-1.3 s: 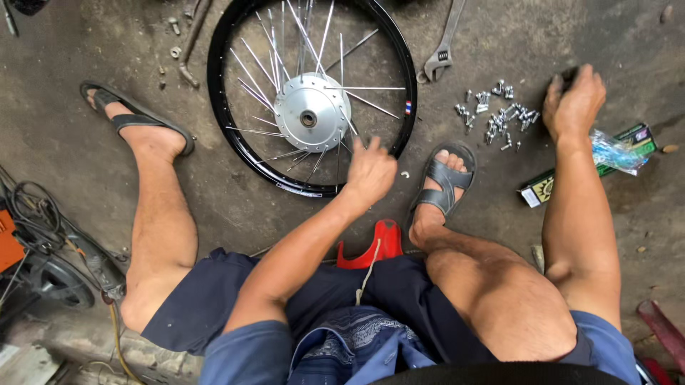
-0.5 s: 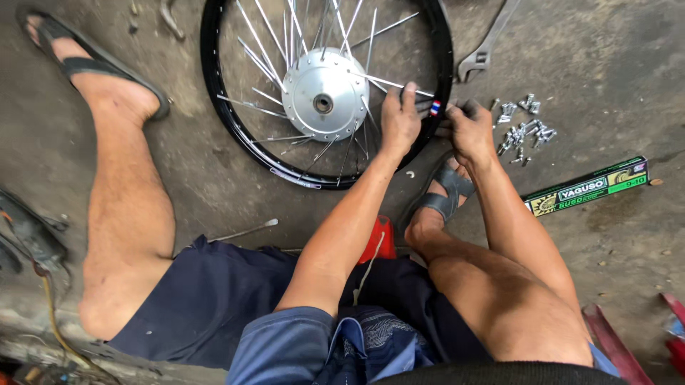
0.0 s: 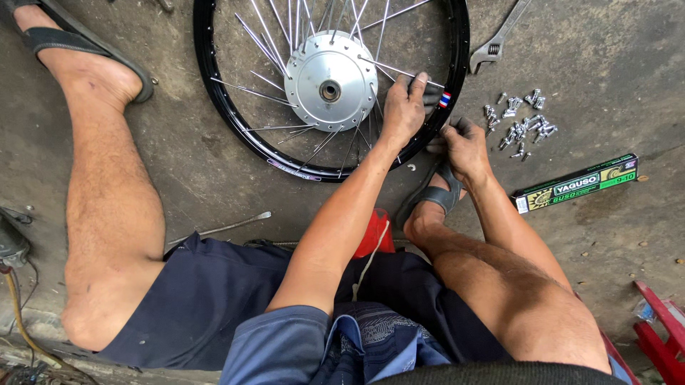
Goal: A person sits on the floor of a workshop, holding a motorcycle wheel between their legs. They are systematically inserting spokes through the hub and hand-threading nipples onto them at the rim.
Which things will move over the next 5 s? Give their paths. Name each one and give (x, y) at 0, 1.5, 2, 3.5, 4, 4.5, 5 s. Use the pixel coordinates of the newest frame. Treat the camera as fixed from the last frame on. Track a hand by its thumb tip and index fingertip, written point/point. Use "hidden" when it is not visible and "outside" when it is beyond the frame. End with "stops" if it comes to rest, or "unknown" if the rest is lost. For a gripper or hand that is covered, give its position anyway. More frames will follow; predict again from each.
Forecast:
black-rimmed motorcycle wheel with silver hub and spokes: (330, 81) (325, 79) (325, 78) (358, 65) (332, 78) (326, 85) (340, 71)
left hand: (434, 78)/(432, 89) (416, 79)/(413, 86) (417, 78)/(417, 87) (466, 73)/(438, 81) (451, 86)/(429, 96) (397, 163)/(378, 144) (412, 156)/(400, 152)
right hand: (439, 127)/(439, 129) (439, 102)/(439, 99) (439, 102)/(442, 101) (460, 119)/(454, 131) (530, 113)/(556, 104) (572, 145)/(584, 158) (636, 324)/(633, 315)

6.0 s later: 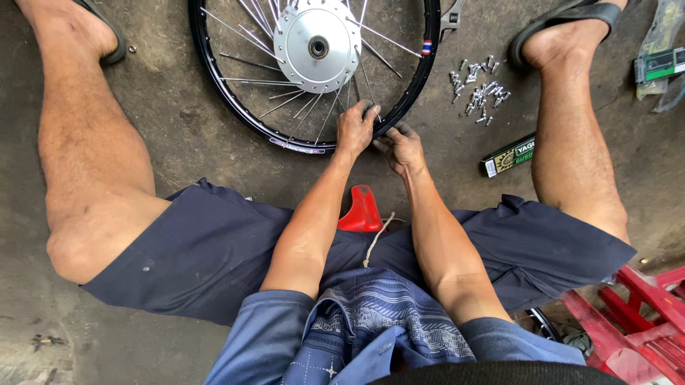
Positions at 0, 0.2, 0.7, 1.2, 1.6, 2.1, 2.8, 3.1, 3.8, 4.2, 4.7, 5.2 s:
left hand: (380, 106)/(377, 106) (386, 116)/(382, 116) (386, 123)/(383, 124) (387, 124)/(383, 123) (385, 123)/(382, 123) (385, 123)/(384, 123) (387, 119)/(384, 119) (388, 118)/(385, 119) (387, 114)/(383, 114) (387, 107)/(384, 109) (391, 112)/(388, 116) (389, 106)/(386, 109)
right hand: (381, 128)/(384, 123) (381, 128)/(384, 121) (403, 131)/(399, 129) (402, 123)/(392, 125) (406, 119)/(396, 121) (434, 96)/(416, 104) (405, 93)/(401, 102) (403, 91)/(399, 102) (429, 95)/(405, 105) (399, 127)/(399, 128) (388, 128)/(389, 126) (391, 128)/(391, 126)

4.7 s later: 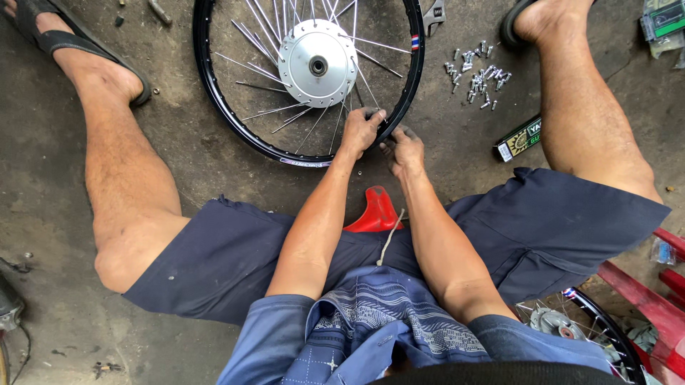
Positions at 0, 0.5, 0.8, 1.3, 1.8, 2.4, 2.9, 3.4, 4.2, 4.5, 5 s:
right hand: (391, 126)/(392, 124) (394, 125)/(394, 124) (395, 126)/(395, 124) (391, 127)/(392, 125) (392, 127)/(393, 125) (396, 122)/(397, 122) (393, 122)/(394, 121) (399, 118)/(393, 129) (395, 124)/(395, 136) (395, 121)/(391, 133) (397, 125)/(390, 139)

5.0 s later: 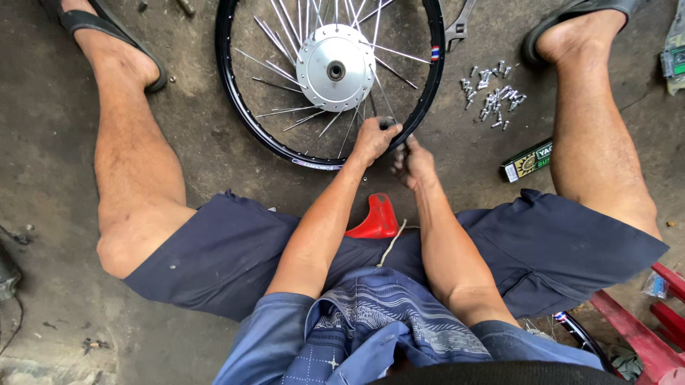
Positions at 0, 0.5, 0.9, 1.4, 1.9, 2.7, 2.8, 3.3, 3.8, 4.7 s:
black-rimmed motorcycle wheel with silver hub and spokes: (334, 66) (331, 65) (336, 65) (335, 53) (338, 50) (338, 60) (339, 58) (337, 61) stops
left hand: (408, 125)/(401, 124) (407, 127)/(400, 128) (401, 132)/(395, 131) (369, 7)/outside (379, 0)/outside outside/(402, 12) (407, 4)/(414, 9) (404, 3)/(414, 8) (418, 3)/(414, 5) outside/(415, 12)
right hand: (408, 137)/(399, 150) (410, 134)/(395, 151) (472, 68)/(487, 65) (471, 57)/(482, 59) outside outside outside outside outside/(437, 12) outside/(424, 5)

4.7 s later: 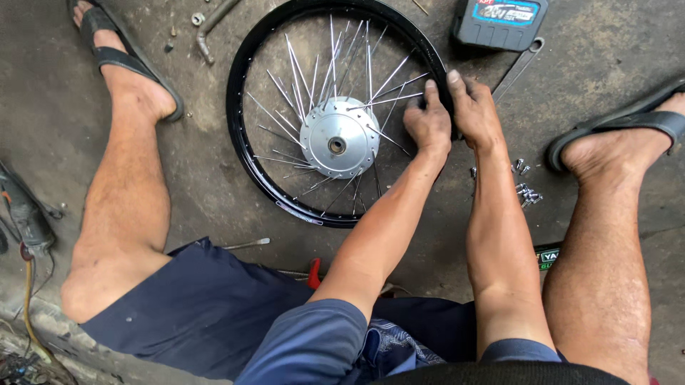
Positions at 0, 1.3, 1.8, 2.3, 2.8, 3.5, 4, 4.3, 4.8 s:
black-rimmed motorcycle wheel with silver hub and spokes: (338, 128) (343, 136) (340, 140) stops
left hand: (431, 80)/(431, 94) (435, 86)/(436, 86) (419, 182)/(413, 175) (375, 205)/(361, 195) (335, 185)/(326, 180) (376, 169)/(384, 174) (377, 170)/(386, 167) (402, 176)/(396, 166) (389, 181)/(389, 177)
right hand: (450, 75)/(442, 87) (470, 176)/(486, 169) (456, 157)/(459, 160) (435, 181)/(431, 179) (432, 194)/(436, 194) (428, 203)/(436, 202) (428, 202)/(433, 201) (422, 198)/(422, 196) (429, 201)/(434, 200)

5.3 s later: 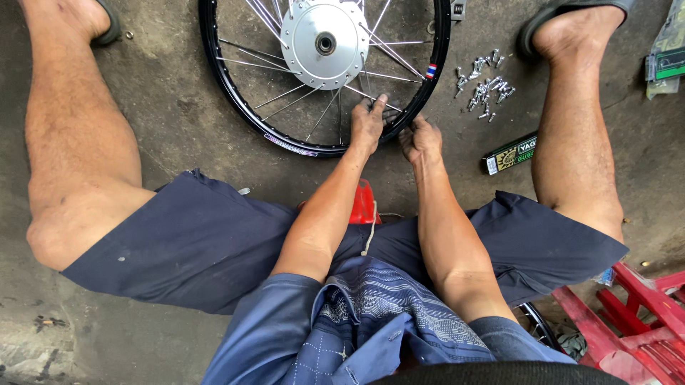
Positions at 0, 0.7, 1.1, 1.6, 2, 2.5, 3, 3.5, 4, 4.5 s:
black-rimmed motorcycle wheel with silver hub and spokes: (325, 44) (325, 45) (326, 45) (324, 44) (323, 41) (329, 40) stops
left hand: (386, 89)/(390, 95) (387, 88)/(390, 96) (391, 93)/(392, 105) (389, 94)/(389, 106) (388, 95)/(386, 104) (370, 112)/(359, 115) (371, 72)/(381, 71) (380, 62)/(387, 62) (390, 74)/(386, 77) (390, 76)/(389, 79)
right hand: (408, 112)/(412, 113) (407, 111)/(412, 115) (412, 108)/(407, 119) (407, 117)/(406, 125) (410, 116)/(408, 125) (470, 72)/(471, 70) (451, 77)/(467, 66) (441, 86)/(444, 87) (419, 94)/(427, 91) (420, 95)/(427, 95)

